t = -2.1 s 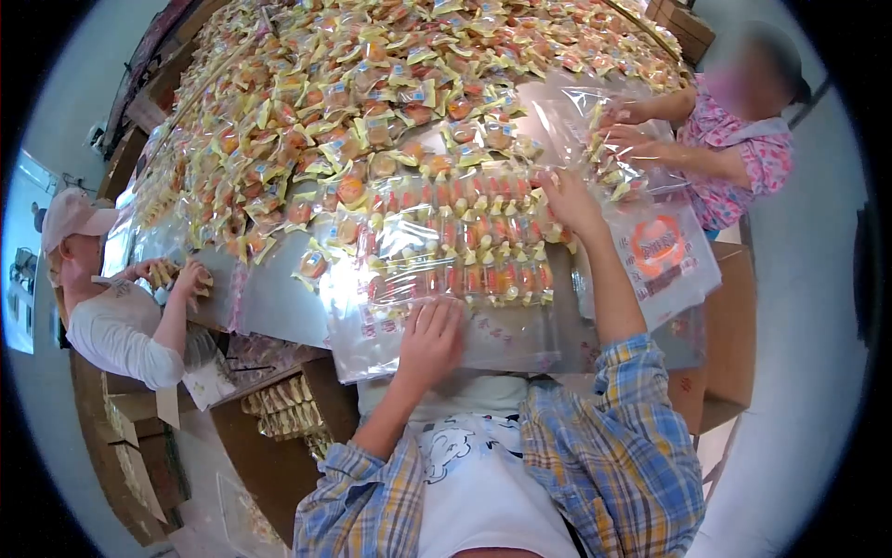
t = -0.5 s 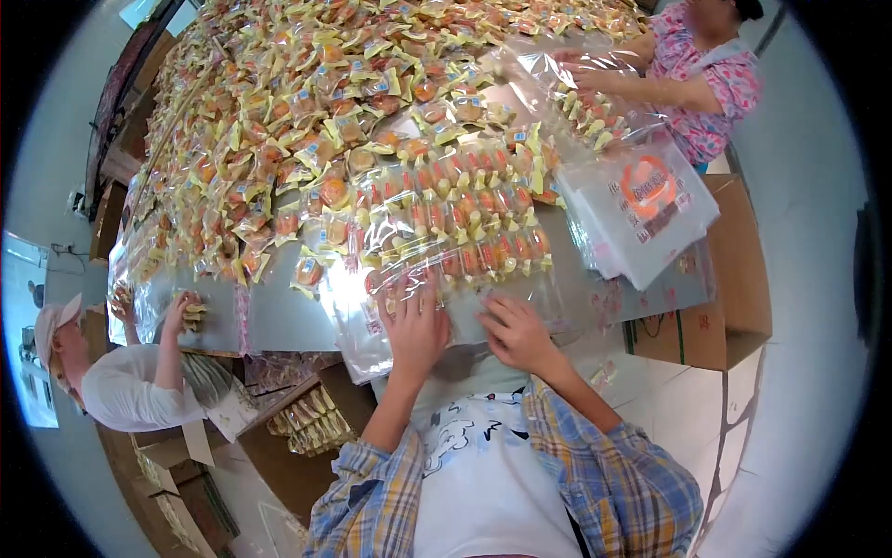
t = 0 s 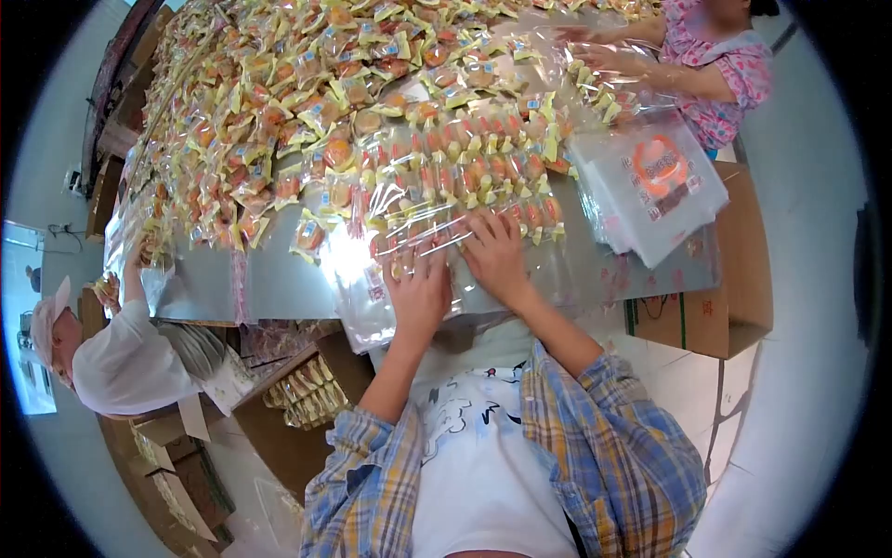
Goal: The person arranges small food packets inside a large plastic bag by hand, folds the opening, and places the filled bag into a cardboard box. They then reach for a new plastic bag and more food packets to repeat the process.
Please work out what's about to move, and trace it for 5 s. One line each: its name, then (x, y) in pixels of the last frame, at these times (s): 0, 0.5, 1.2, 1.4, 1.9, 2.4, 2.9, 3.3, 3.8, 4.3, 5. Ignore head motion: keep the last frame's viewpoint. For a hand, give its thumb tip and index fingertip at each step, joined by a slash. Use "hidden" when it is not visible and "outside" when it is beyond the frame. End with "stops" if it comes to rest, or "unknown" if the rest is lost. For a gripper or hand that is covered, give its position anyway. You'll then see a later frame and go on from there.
left hand: (441, 276)/(440, 246) (441, 260)/(429, 233) (438, 321)/(432, 298) (439, 317)/(433, 292) (465, 285)/(462, 253) (468, 261)/(465, 231) (467, 254)/(466, 235) (467, 256)/(467, 234) (467, 267)/(463, 232) (477, 267)/(470, 233) (467, 266)/(454, 237)
right hand: (468, 249)/(461, 228) (471, 250)/(463, 230) (475, 319)/(472, 306) (481, 319)/(473, 307) (491, 317)/(488, 308) (492, 311)/(492, 304) (492, 311)/(491, 305) (509, 279)/(505, 250) (490, 265)/(483, 229) (489, 255)/(480, 222) (489, 256)/(481, 222)

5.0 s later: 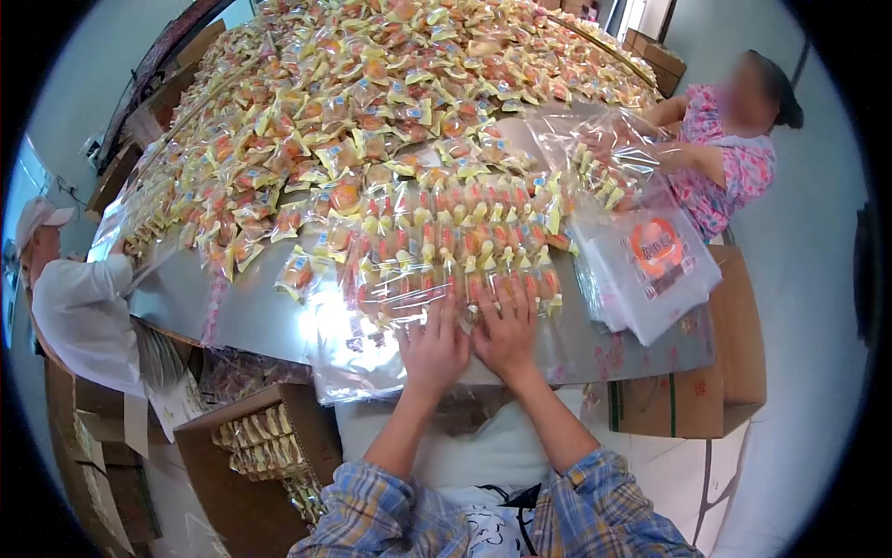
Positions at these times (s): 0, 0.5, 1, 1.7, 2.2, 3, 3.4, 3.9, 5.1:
large clear bag filled with snack packets: (453, 258) (457, 253) (461, 254) (453, 265) (444, 272) (426, 276) (423, 279) (418, 283) (432, 278)
left hand: (458, 328)/(450, 294) (453, 326)/(449, 300) (449, 328)/(450, 301) (438, 391)/(438, 365) (412, 386)/(400, 366) (389, 393)/(385, 390) (395, 394)/(412, 396) (384, 392)/(388, 381) (370, 385)/(378, 381)
right hand: (482, 322)/(479, 284) (483, 323)/(477, 289) (480, 327)/(479, 293) (470, 385)/(461, 362) (466, 396)/(463, 388) (424, 401)/(415, 391) (424, 408)/(420, 402) (402, 409)/(395, 397) (603, 453)/(606, 444)

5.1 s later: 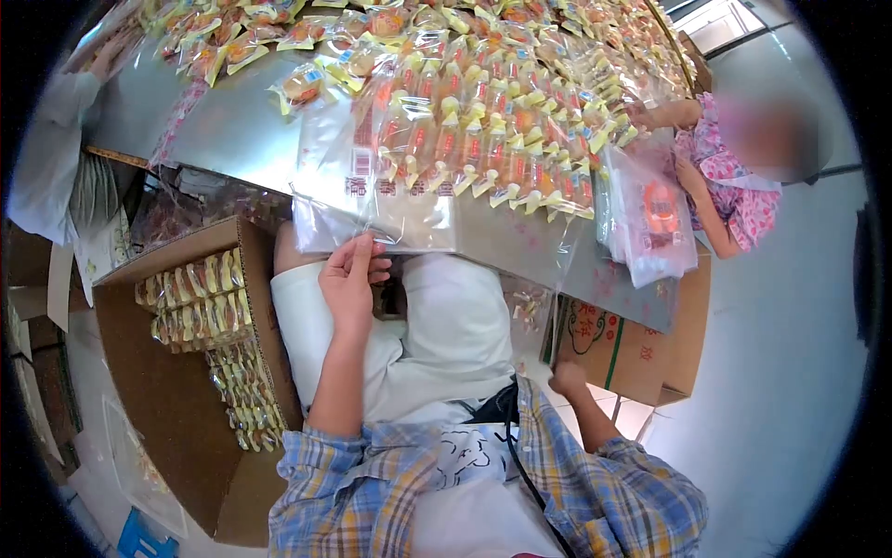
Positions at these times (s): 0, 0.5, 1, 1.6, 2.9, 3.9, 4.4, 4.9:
large clear bag filled with snack packets: (481, 133) (487, 133) (487, 137) (498, 139) (533, 191) (514, 158) (508, 153) (500, 156)
left hand: (364, 237)/(371, 235) (362, 240)/(368, 237) (359, 243)/(364, 238) (358, 246)/(358, 234) (367, 229)/(347, 233) (388, 136)/(362, 150) (389, 124)/(377, 132) (386, 136)/(374, 139)
right hand: (551, 381)/(554, 373) (560, 309)/(542, 316) (549, 385)/(553, 389) (579, 288)/(567, 279) (612, 275)/(615, 274) (602, 204)/(599, 216) (593, 192)/(591, 204) (582, 205)/(578, 213)

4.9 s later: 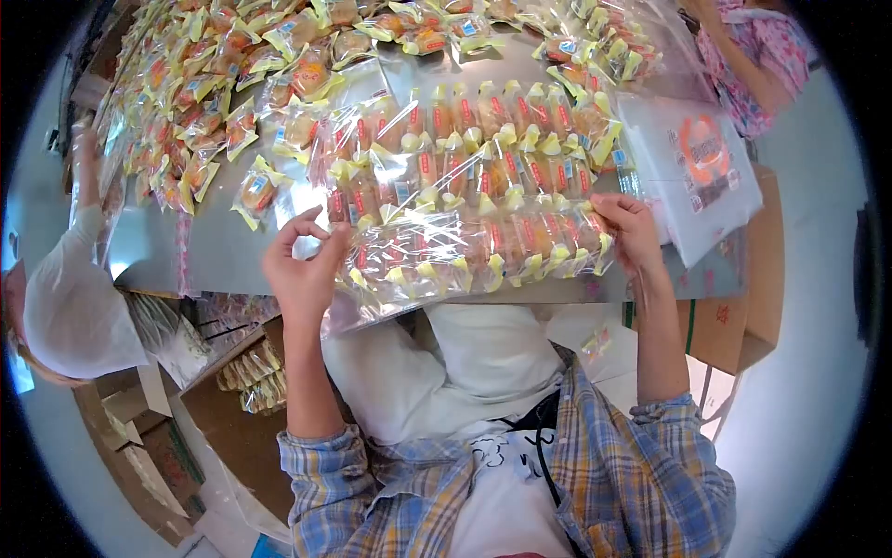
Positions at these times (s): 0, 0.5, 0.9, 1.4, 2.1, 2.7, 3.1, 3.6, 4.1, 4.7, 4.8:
left hand: (336, 225)/(325, 235) (317, 253)/(292, 259) (306, 267)/(308, 253) (306, 221)/(307, 230) (292, 229)/(293, 236) (322, 227)/(319, 240) (329, 231)/(314, 228) (333, 238)/(314, 243) (327, 237)/(316, 238) (407, 238)/(352, 281) (427, 232)/(357, 275)
right hand: (595, 198)/(594, 208) (590, 196)/(588, 206) (591, 195)/(590, 206) (596, 202)/(595, 212) (617, 205)/(618, 209) (592, 203)/(594, 214) (590, 205)/(599, 209) (599, 217)/(601, 213) (590, 214)/(591, 199) (532, 220)/(594, 182) (509, 226)/(601, 172)

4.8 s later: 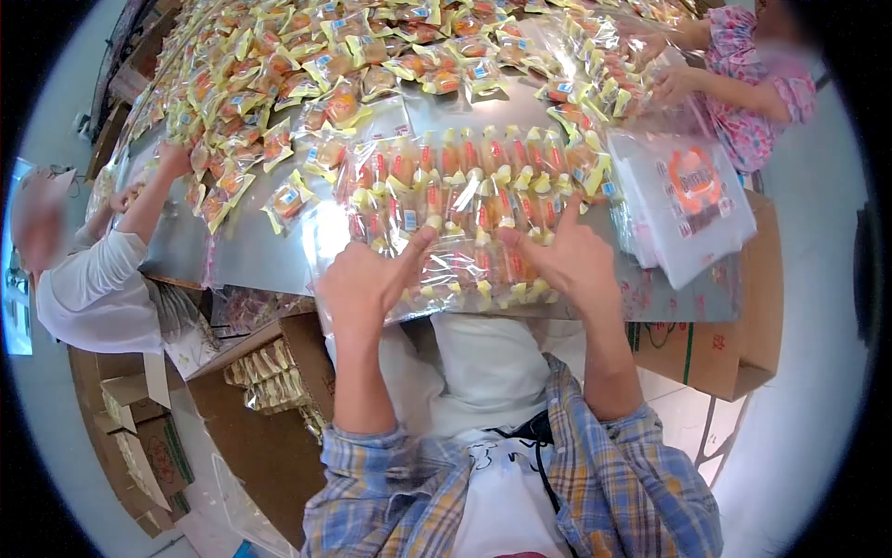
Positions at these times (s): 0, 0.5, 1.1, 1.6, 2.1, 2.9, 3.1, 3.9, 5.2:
large clear bag filled with snack packets: (460, 216) (462, 217) (456, 222) (450, 213) (436, 234) (262, 352) (226, 419) (293, 517) (314, 409)
stack of empty plastic bags with orange label: (365, 237) (365, 237) (365, 237) (365, 237) (365, 237) (365, 237) (365, 237) (389, 231) (385, 235)
left hand: (431, 243)/(370, 279) (427, 243)/(375, 283) (404, 236)/(333, 226) (460, 244)/(364, 207) (380, 289)/(334, 277) (332, 473)/(289, 391) (262, 548)/(224, 501) (284, 530)/(278, 519) (288, 409)/(308, 415)
right hand: (500, 240)/(587, 198) (523, 234)/(597, 182) (526, 230)/(575, 177) (497, 250)/(547, 179) (562, 250)/(585, 205) (484, 358)/(472, 277) (394, 413)/(339, 357) (448, 250)/(440, 245) (440, 259)/(431, 257)

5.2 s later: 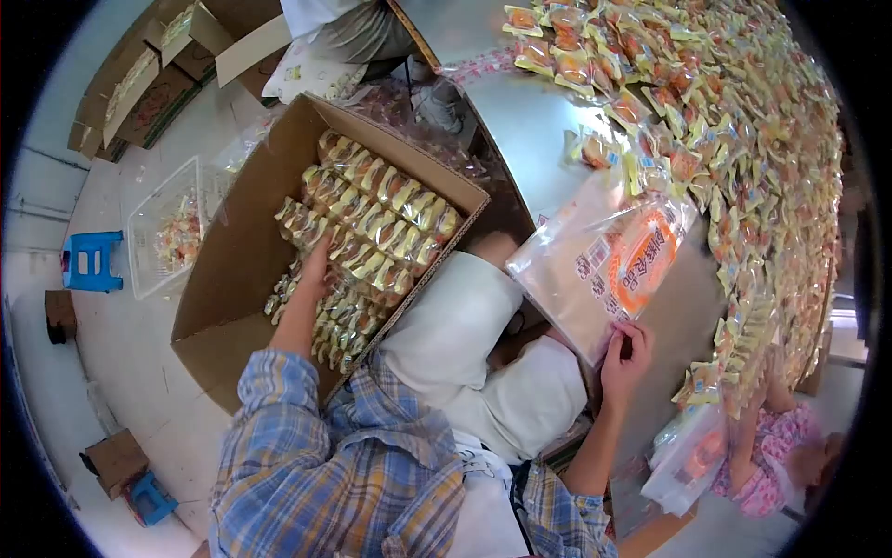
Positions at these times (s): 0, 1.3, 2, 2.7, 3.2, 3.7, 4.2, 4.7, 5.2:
left hand: (332, 230)/(329, 247) (326, 272)/(353, 210) (332, 275)/(368, 214) (337, 270)/(375, 214) (345, 258)/(383, 202) (324, 220)/(283, 238) (335, 233)/(299, 256) (347, 247)/(325, 249) (334, 266)/(355, 273)

